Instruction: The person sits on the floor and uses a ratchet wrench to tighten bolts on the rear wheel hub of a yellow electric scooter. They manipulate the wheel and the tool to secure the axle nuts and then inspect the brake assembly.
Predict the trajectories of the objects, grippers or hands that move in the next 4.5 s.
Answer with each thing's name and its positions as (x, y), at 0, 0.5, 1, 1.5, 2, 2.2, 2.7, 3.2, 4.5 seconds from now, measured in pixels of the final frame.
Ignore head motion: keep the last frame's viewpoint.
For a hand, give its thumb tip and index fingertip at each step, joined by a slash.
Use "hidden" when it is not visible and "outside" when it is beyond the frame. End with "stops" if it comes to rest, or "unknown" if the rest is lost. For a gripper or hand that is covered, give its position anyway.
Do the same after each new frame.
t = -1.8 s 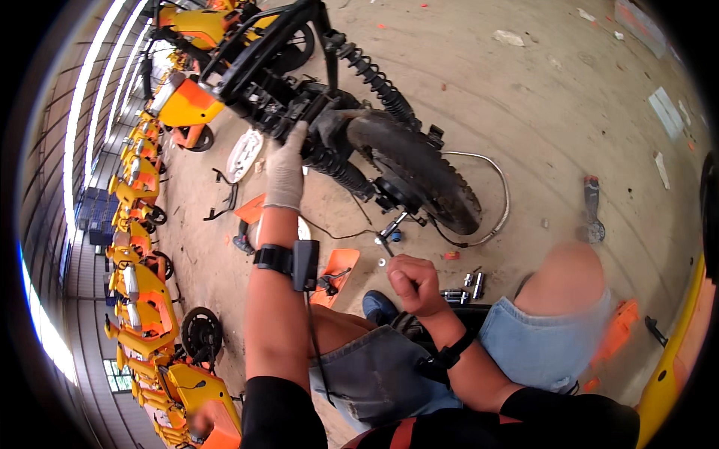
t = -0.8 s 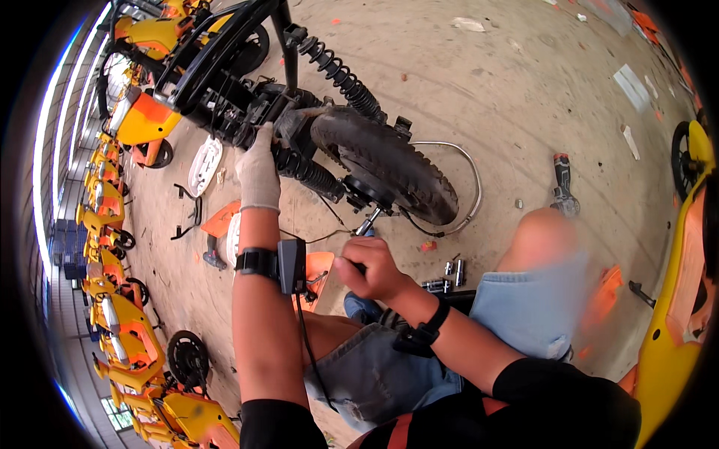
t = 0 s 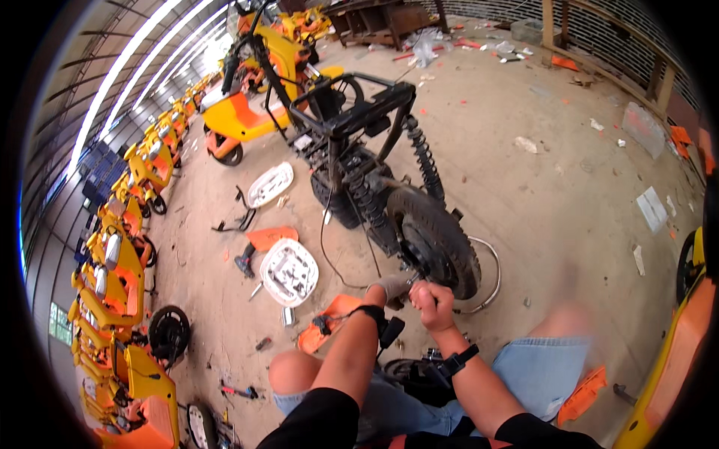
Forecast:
ratchet wrench with red handle: (413, 287) (435, 312) (445, 324) (433, 302) (447, 326) (446, 328) (429, 301) (442, 326) (423, 282)
right hand: (426, 288)/(423, 302) (439, 321)/(446, 311) (449, 341)/(461, 337) (421, 314)/(436, 305) (449, 344)/(464, 339) (448, 344)/(460, 337) (414, 308)/(428, 300) (446, 346)/(456, 347) (407, 279)/(422, 278)

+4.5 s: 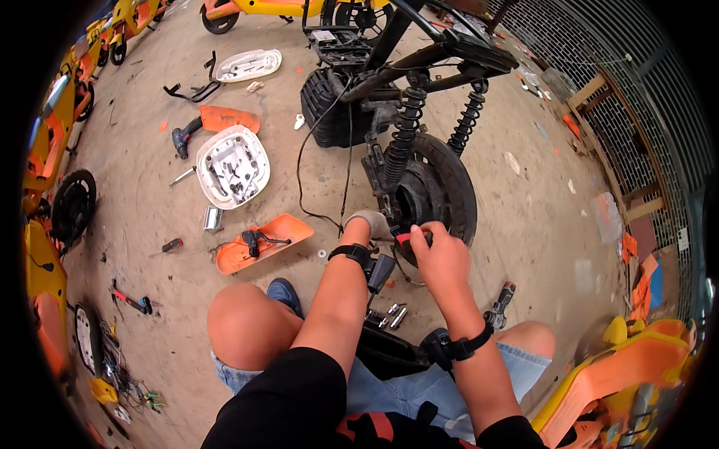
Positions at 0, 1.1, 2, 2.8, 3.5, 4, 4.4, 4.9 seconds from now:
ratchet wrench with red handle: (400, 238) (397, 252) (392, 269) (388, 283) (395, 283) (398, 254) (397, 264) (391, 282)
right hand: (410, 231)/(420, 236) (407, 260)/(418, 253) (406, 284)/(419, 283) (394, 314)/(403, 307) (404, 312)/(414, 306) (417, 266)/(428, 258) (413, 282)/(425, 278) (401, 313)/(409, 304)

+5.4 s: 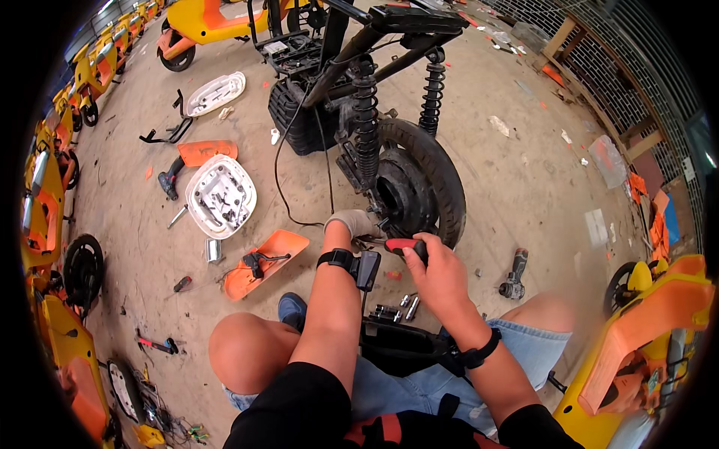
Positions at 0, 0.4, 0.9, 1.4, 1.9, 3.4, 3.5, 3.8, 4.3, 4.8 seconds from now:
ratchet wrench with red handle: (390, 244) (393, 276) (391, 259) (394, 278) (397, 255) (397, 278) (397, 277) (395, 258) (392, 279) (392, 279)
right hand: (406, 253)/(419, 241) (409, 315)/(418, 306) (402, 273)/(418, 262) (407, 315)/(419, 310) (409, 269)/(420, 254) (407, 311)/(418, 303) (408, 310)/(419, 302) (405, 275)/(420, 266) (403, 315)/(416, 307) (400, 311)/(408, 298)

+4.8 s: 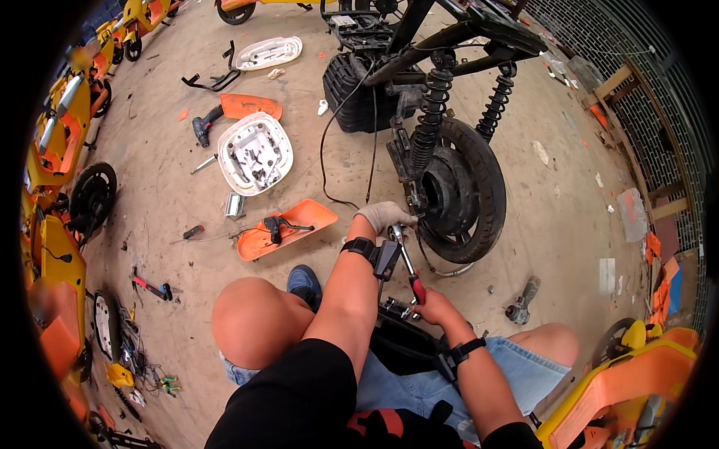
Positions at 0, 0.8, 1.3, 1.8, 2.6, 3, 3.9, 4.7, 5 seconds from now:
ratchet wrench with red handle: (411, 275) (429, 260) (428, 259) (422, 277) (426, 274) (423, 265) (462, 326) (446, 315) (449, 310)
left hand: (414, 222)/(413, 229) (414, 222)/(404, 229) (418, 226)/(409, 232) (419, 219)/(410, 232) (418, 219)/(412, 230) (417, 222)/(410, 230) (421, 216)/(413, 211) stops
right hand: (411, 308)/(421, 297) (441, 285)/(459, 284) (441, 285)/(457, 276) (428, 311)/(438, 311) (434, 303)/(444, 290) (436, 298)/(447, 285) (483, 333)/(480, 331) (464, 329)/(459, 330) (463, 329)/(460, 326)

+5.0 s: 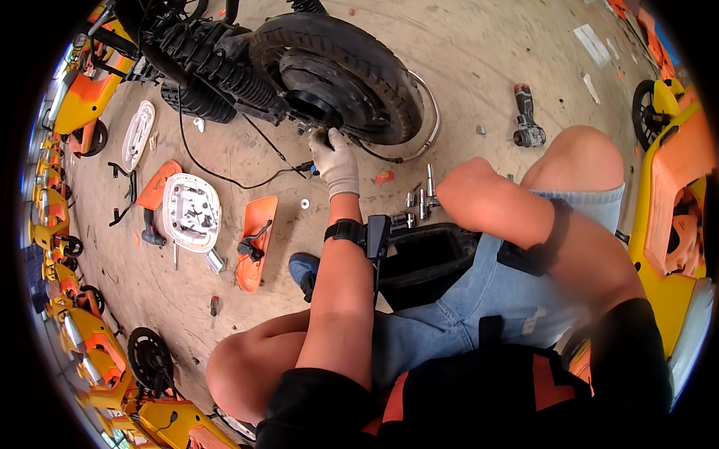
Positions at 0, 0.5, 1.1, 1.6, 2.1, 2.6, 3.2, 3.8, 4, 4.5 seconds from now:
left hand: (330, 129)/(324, 132) (335, 127)/(323, 127) (322, 125)/(320, 127) (323, 127)/(328, 128) (322, 126)/(322, 129) (328, 128)/(326, 128) (323, 130)/(334, 134) (308, 157)/(315, 156) (254, 192)/(259, 187) (223, 216)/(227, 208)

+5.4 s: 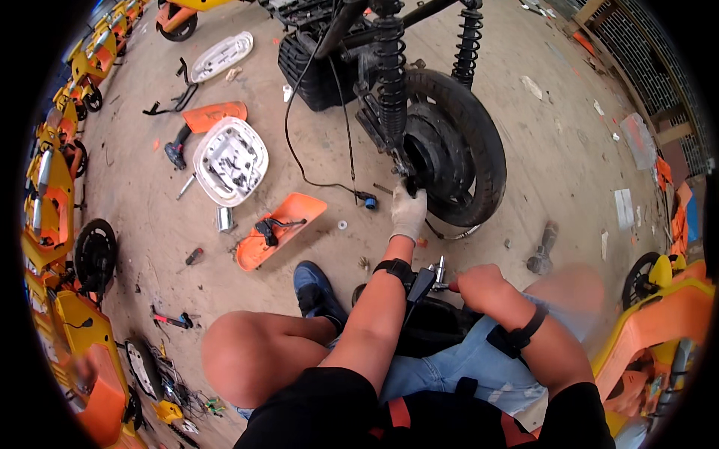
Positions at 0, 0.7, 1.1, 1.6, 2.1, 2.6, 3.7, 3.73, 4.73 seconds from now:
left hand: (419, 188)/(409, 180) (416, 185)/(404, 181) (417, 184)/(403, 181) (419, 194)/(407, 195) (419, 188)/(416, 185) (417, 192)/(422, 195) (422, 191)/(412, 189) (423, 192)/(413, 189) (433, 202)/(428, 211)

